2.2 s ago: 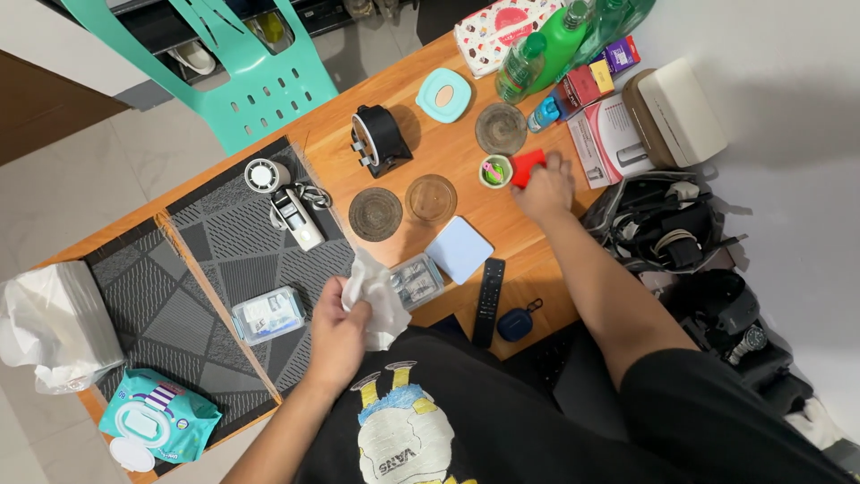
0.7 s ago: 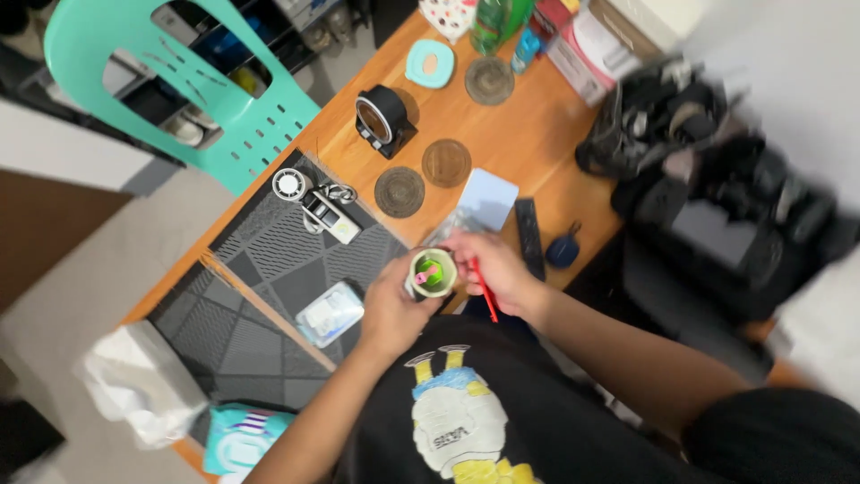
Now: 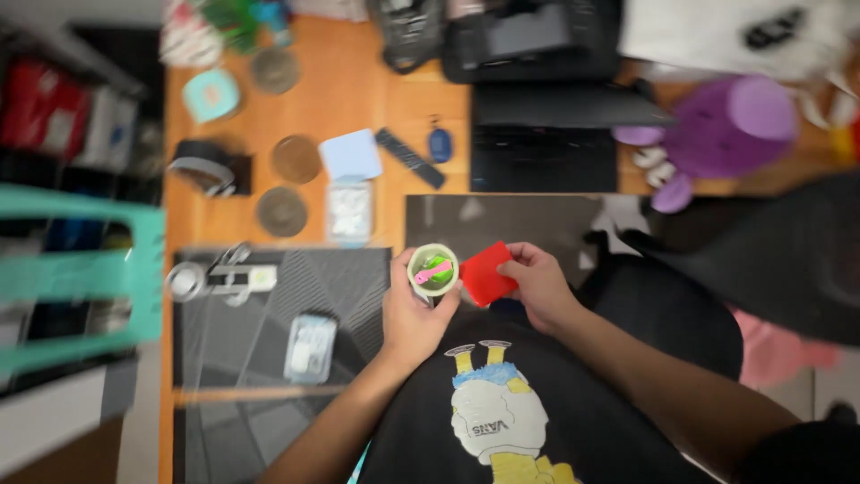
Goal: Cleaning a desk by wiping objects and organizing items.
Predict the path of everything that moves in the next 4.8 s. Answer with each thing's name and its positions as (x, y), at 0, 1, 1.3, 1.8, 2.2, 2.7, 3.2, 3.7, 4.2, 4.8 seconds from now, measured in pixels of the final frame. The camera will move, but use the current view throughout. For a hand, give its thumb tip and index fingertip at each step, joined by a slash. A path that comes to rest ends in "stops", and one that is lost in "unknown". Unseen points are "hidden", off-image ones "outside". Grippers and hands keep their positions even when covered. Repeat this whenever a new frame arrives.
white wet wipe: (422, 297) hidden hidden outside hidden hidden hidden hidden hidden hidden
flat red plastic piece: (486, 273) (798, 288) (831, 300) outside outside outside outside outside outside outside
pale green toy cup with pink spoon: (433, 269) (772, 272) (827, 321) outside outside outside outside outside outside outside
black office chair: (699, 289) (699, 289) (699, 289) (699, 289) (699, 289) (699, 289) (699, 289) (661, 246) (706, 257) (774, 249)
left hand: (459, 287)/(427, 250) (829, 301)/(859, 257) outside outside outside outside outside outside outside outside
right hand: (502, 265)/(495, 254) (847, 279)/(808, 266) outside/(854, 307) outside outside outside outside outside outside outside

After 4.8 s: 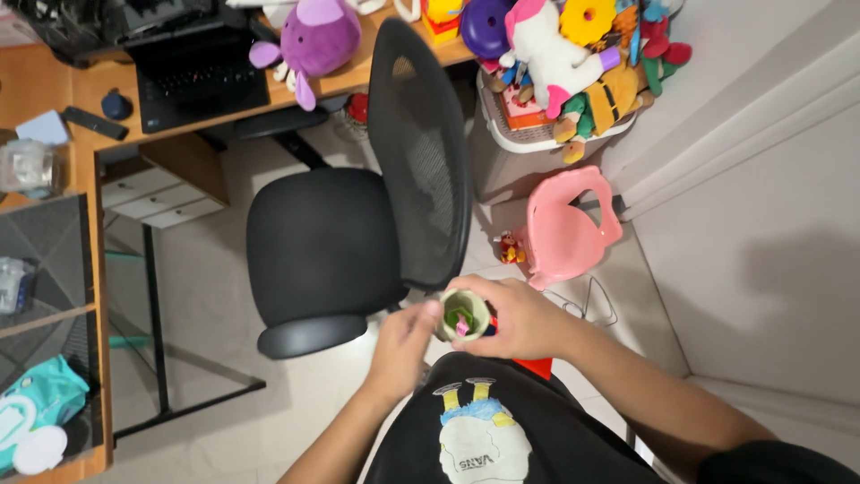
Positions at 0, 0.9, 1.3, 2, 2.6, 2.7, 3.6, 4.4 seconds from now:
flat red plastic piece: (535, 364) (581, 165) (556, 119) (494, 16) outside outside (541, 37) outside
pale green toy cup with pink spoon: (461, 316) (498, 179) (487, 158) (457, 110) (456, 27) (462, 20) (450, 33) (450, 33)
pink toy cup: outside outside outside (461, 15) outside outside (512, 27) (478, 25)
left hand: (437, 306)/(442, 328) (551, 153)/(508, 125) (519, 111)/(478, 105) (481, 17)/(453, 23) outside outside (457, 3)/outside (441, 27)/outside
right hand: (459, 350)/(447, 297) (541, 166)/(519, 110) (522, 85)/(498, 71) outside outside outside (520, 14)/(522, 29) outside

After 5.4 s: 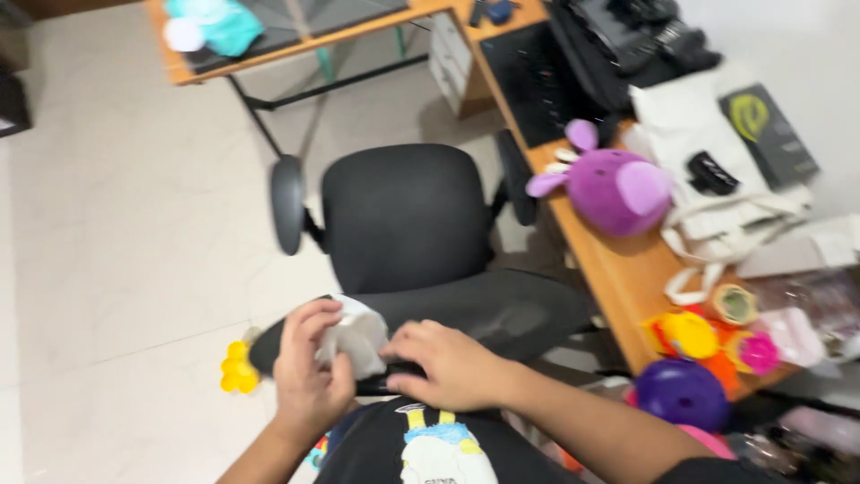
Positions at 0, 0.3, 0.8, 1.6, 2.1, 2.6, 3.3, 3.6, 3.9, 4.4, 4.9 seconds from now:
white wet wipe: (353, 339) (104, 337) outside outside (20, 60) outside (169, 18) (150, 1) (222, 8) (321, 18) outside
clear plastic box with grey contents: outside outside outside outside outside outside outside outside outside (399, 42) outside
left hand: (332, 350)/(333, 316) (99, 363)/(71, 364) outside outside outside/(1, 43) outside (164, 4)/(178, 9) outside outside outside outside
right hand: (396, 381)/(386, 352) (127, 371)/(122, 311) outside outside (56, 55)/(62, 64) outside (308, 34)/(304, 35) (307, 78)/(306, 82) (361, 19)/(363, 18) outside outside

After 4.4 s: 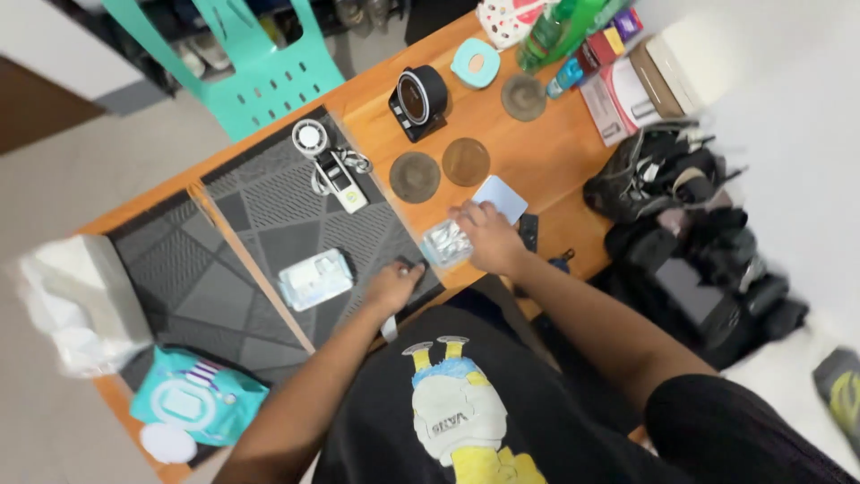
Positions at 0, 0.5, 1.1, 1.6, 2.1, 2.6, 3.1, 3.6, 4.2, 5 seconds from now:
white wet wipe: (390, 327) (395, 240) (313, 292) (236, 328) hidden hidden hidden (486, 219) (441, 280) (421, 194)
clear plastic box with grey contents: (447, 242) (433, 219) (370, 218) (433, 228) (449, 223) (638, 93) (653, 93) stops
clear plastic box with blue clips and white contents: (316, 278) (316, 278) (316, 278) (318, 276) (360, 271) (418, 251) (514, 192) (685, 52) (686, 66) (686, 66)
small clear green bottle: (540, 40) (540, 40) (540, 40) (540, 40) (540, 40) (540, 40) (540, 40) (540, 40) (552, 45) (455, 196)
left hand: (423, 264)/(408, 267) (413, 222)/(392, 226) (310, 232)/(307, 225) (308, 320)/(273, 263) (353, 307)/(327, 255) (425, 279)/(392, 232) (507, 216)/(488, 157) (495, 169)/(480, 159) (433, 235)/(437, 255) (449, 157)/(451, 162)
right hand: (476, 250)/(452, 211) (447, 245)/(440, 187) (381, 260)/(372, 183) (429, 265)/(444, 215) (448, 260)/(467, 206) (629, 115)/(672, 93) (599, 139)/(611, 89) (667, 79)/(717, 49) (568, 21)/outside (460, 138)/(465, 141)

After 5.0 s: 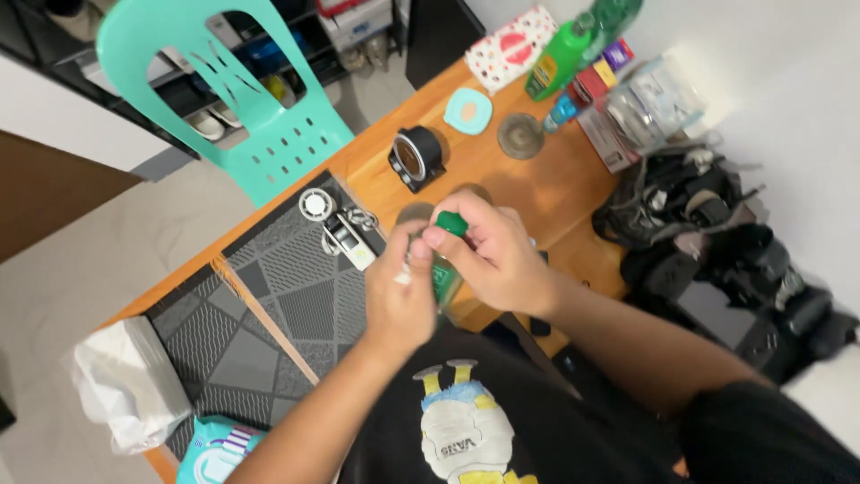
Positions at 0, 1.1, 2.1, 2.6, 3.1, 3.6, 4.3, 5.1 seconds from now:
white wet wipe: (404, 273) (406, 315) (413, 310) (437, 243) (466, 258) (406, 304) (329, 305) (337, 286)
small clear green bottle: (445, 255) (450, 262) (460, 268) stops
opaque bright green bottle: (560, 58) (560, 58) (562, 71) (578, 175) (590, 195) stops
tall clear green bottle: (607, 21) (607, 21) (607, 21) (607, 21) (607, 21) (609, 30) (439, 230) (399, 317)
left hand: (427, 238)/(434, 232) (410, 290)/(410, 292) (395, 283)/(403, 280) (428, 205)/(439, 217) (460, 235)/(459, 242) (397, 292)/(398, 297) (308, 303)/(292, 297) (329, 285)/(325, 260)
right hand: (433, 226)/(440, 225) (440, 275)/(455, 251) (582, 43)/(589, 29) (600, 159)/(608, 146) (609, 81)/(620, 64) (603, 6)/outside (434, 227)/(443, 199) (413, 223)/(438, 228)

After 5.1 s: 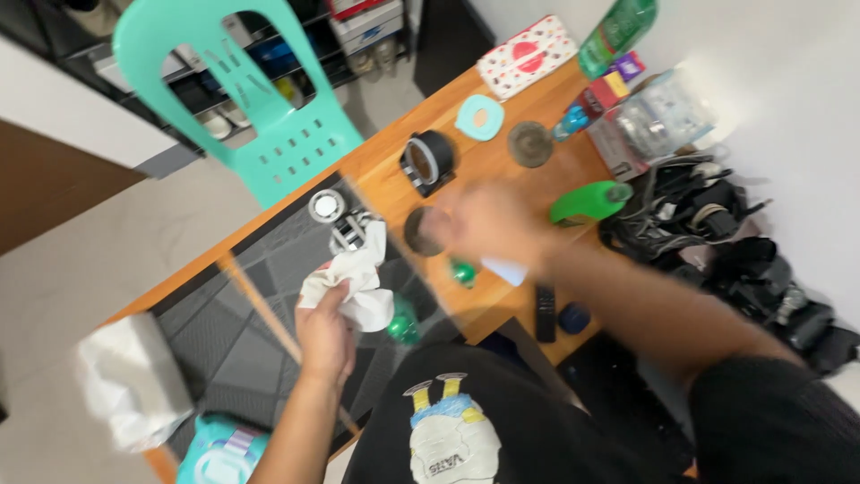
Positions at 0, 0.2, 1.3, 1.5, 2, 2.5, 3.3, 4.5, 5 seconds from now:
white wet wipe: (352, 285) (374, 263) (435, 235) (500, 242) (322, 370) (347, 371) (474, 214) (548, 71) (529, 88)
tall clear green bottle: (617, 35) (617, 35) outside (617, 23) (308, 342) (273, 355) (301, 349) stops
left hand: (344, 284)/(339, 260) (366, 266)/(361, 243) (431, 235)/(417, 218) (483, 266)/(483, 237) (328, 377)/(315, 354) (290, 399)/(255, 355) (291, 415)/(254, 385) (419, 209)/(422, 191) (440, 207)/(445, 188)
right hand: (428, 222)/(452, 227) (568, 41)/(575, 31) outside outside (316, 373)/(288, 313) (342, 362)/(340, 355) (493, 199)/(491, 178) (531, 92)/(534, 88) (517, 131)/(521, 129)

